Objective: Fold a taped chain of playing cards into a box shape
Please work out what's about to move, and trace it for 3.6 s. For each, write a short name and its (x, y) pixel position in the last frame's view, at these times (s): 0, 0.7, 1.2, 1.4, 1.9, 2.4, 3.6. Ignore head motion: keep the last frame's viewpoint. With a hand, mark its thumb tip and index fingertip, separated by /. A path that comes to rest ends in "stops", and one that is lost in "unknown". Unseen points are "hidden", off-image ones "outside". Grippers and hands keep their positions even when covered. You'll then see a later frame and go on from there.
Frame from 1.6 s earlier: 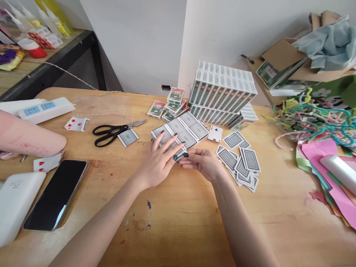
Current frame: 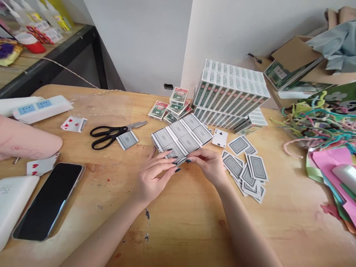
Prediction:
left hand: (175, 169)/(178, 168) (175, 168)/(181, 164) (172, 165)/(176, 164) (172, 167)/(171, 171) (176, 176)/(183, 175) (178, 159)/(175, 135) (195, 138)/(194, 126)
right hand: (187, 157)/(187, 158) (188, 156)/(185, 160) (186, 154)/(188, 157) (185, 158)/(187, 159) (183, 170)/(189, 156) (181, 172)/(190, 155) (186, 167)/(208, 142)

